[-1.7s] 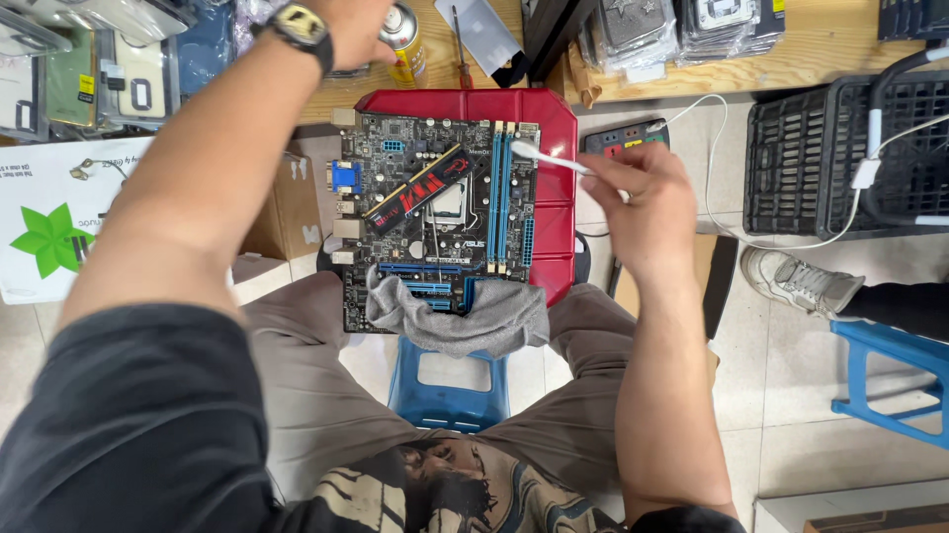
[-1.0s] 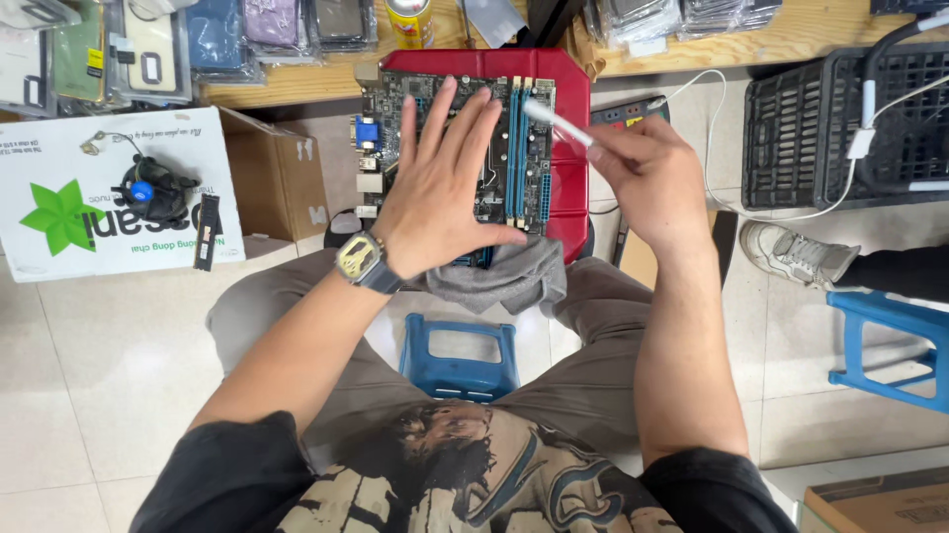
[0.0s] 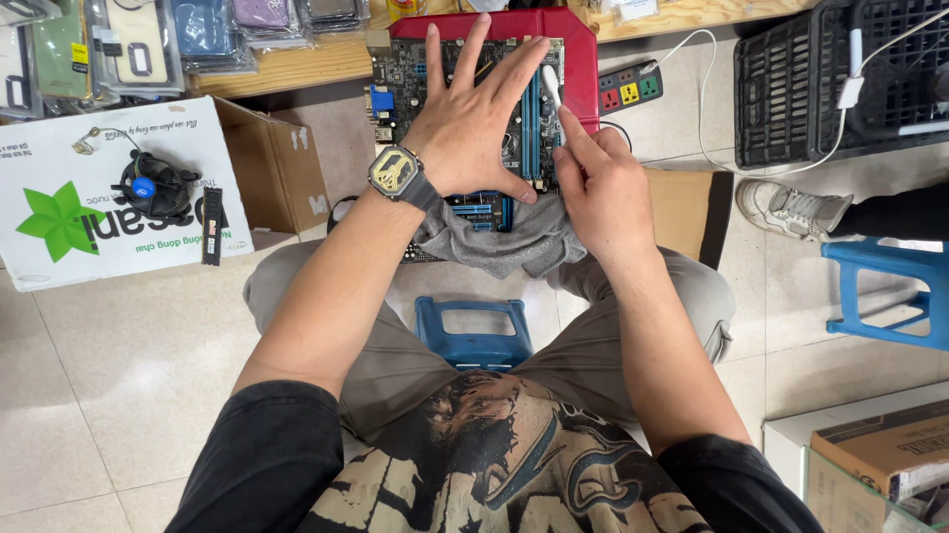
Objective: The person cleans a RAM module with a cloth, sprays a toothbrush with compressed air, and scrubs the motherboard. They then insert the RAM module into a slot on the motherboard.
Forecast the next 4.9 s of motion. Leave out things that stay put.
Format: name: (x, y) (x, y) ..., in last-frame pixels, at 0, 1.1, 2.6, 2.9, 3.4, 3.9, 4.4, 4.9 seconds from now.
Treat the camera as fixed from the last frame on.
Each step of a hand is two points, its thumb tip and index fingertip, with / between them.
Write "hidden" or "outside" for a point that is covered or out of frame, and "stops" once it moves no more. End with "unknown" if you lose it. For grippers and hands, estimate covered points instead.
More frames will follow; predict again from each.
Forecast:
white toothbrush: (562, 116) (551, 145) (550, 141) (555, 201) (547, 105) (551, 193) (547, 116) (552, 200)
right hand: (565, 160)/(566, 117) (562, 190)/(553, 150) (559, 191)/(551, 147) (565, 246)/(556, 204) (549, 157)/(549, 109) (561, 240)/(552, 195) (551, 171)/(550, 125) (562, 244)/(554, 201)

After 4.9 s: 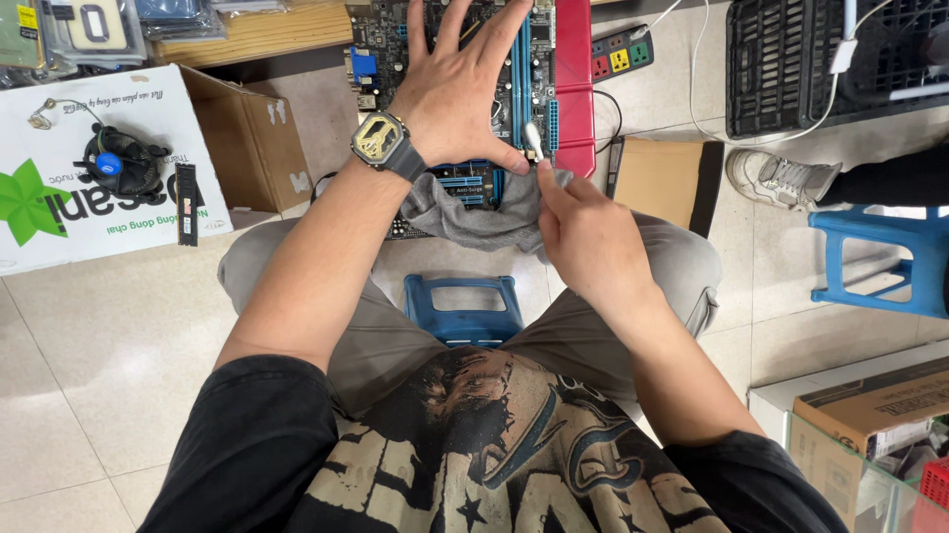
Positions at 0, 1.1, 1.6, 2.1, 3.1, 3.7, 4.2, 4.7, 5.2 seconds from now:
white toothbrush: (543, 166) (549, 153) (544, 73) (584, 84) (595, 34) (580, 22) (590, 31) (566, 98) (614, 59)
left hand: (530, 186)/(530, 4) (534, 172)/(533, 10) (535, 176)/(531, 9) (539, 181)/(529, 8) (540, 183)/(529, 7) (538, 184)/(526, 2) (535, 186)/(524, 2) (535, 184)/(522, 2) (447, 8)/(434, 15)
right hand: (554, 212)/(545, 167) (564, 203)/(553, 160) (555, 135)/(549, 86) (611, 137)/(586, 94) (643, 54)/(603, 36) (615, 37)/(586, 22) (626, 47)/(602, 24) (600, 114)/(573, 95) (616, 69)/(614, 49)

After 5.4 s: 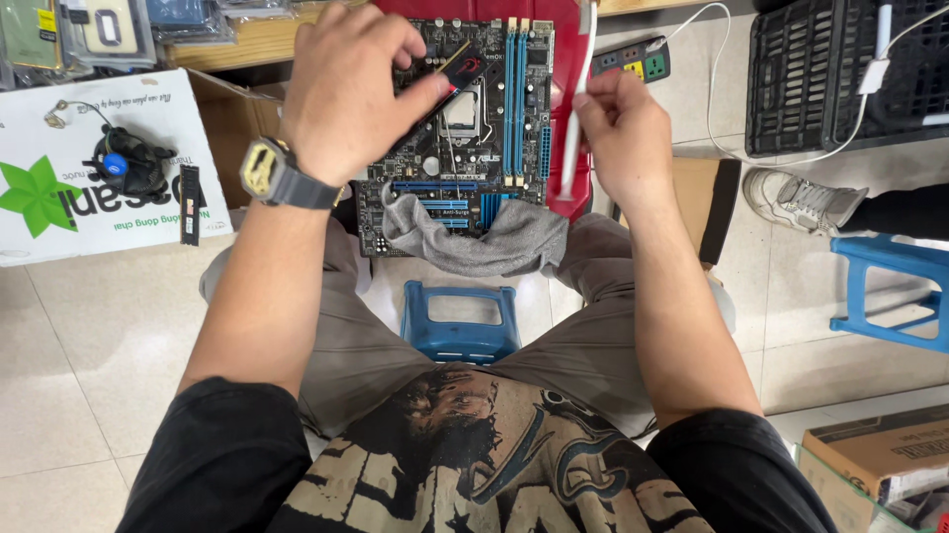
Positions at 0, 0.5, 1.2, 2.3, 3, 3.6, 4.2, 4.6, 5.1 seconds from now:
white toothbrush: (580, 98) (565, 107) (552, 95) stops
black and red RAM module: (437, 86) (442, 79) (538, 88) stops
left hand: (448, 87)/(418, 68) (457, 106)/(433, 76) (552, 109)/(539, 95) (535, 152)/(492, 53) (516, 200)/(488, 48) (513, 197)/(487, 44) stops
right hand: (587, 107)/(586, 102) (569, 112)/(573, 97) (551, 123)/(552, 127) (551, 113)/(574, 148) (550, 114)/(569, 141) (549, 114)/(562, 130) (551, 113)/(564, 137) (548, 113)/(574, 141) (554, 85)/(568, 126)

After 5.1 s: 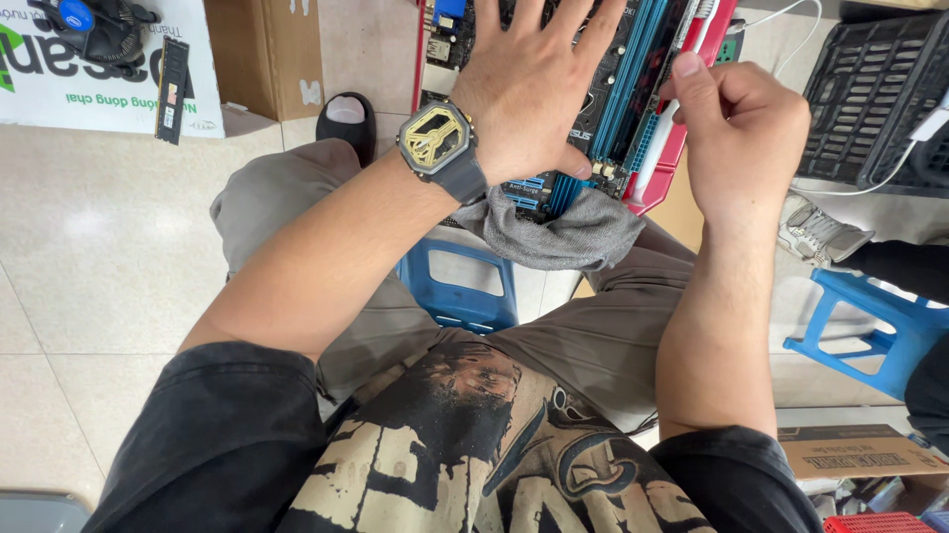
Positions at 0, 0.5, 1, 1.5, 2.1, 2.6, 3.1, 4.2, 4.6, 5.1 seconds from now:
black and red RAM module: (657, 71) (648, 66) (647, 65) (747, 28) (730, 87) (693, 81) (658, 84) stops
left hand: (584, 175)/outside (582, 177)/outside (582, 176)/outside (688, 40)/(663, 24) (707, 130)/(678, 150) (680, 118)/(633, 94) (586, 186)/outside (578, 178)/outside (579, 173)/(619, 1) (581, 175)/(614, 5)
right hand: (682, 65)/(676, 117) (664, 65)/(681, 102) (667, 74)/(675, 102) (805, 45)/(794, 48) (794, 70)/(773, 87) (716, 73)/(716, 87) (692, 96)/(685, 107) (685, 96)/(685, 112) (685, 93)/(688, 111) (686, 96)/(691, 117)

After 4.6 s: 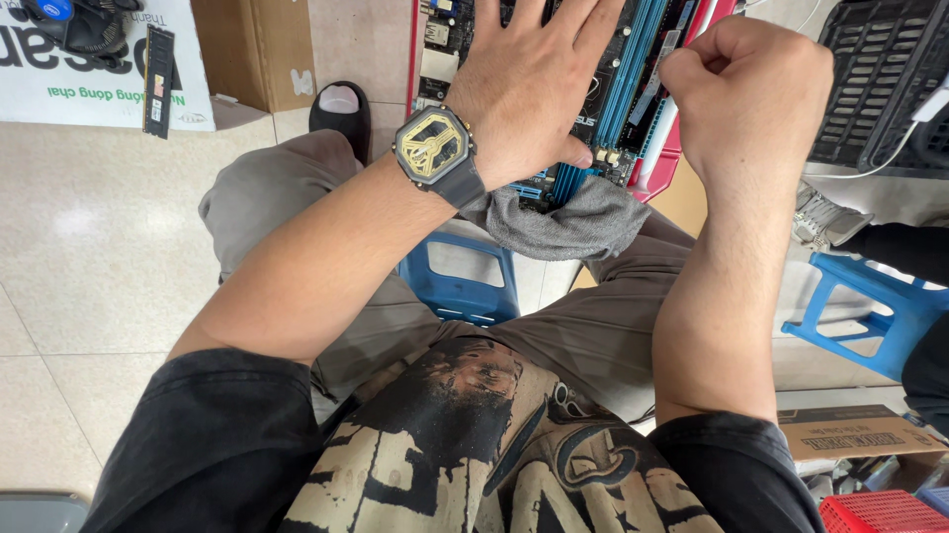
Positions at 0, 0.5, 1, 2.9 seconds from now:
black and red RAM module: (657, 71) (658, 73) (660, 71) (724, 42)
left hand: (584, 162)/outside (586, 164)/outside (585, 167)/outside outside/(554, 36)
right hand: (692, 77)/(695, 97) (693, 81)/(698, 103) (695, 81)/(695, 95) (767, 29)/(774, 73)

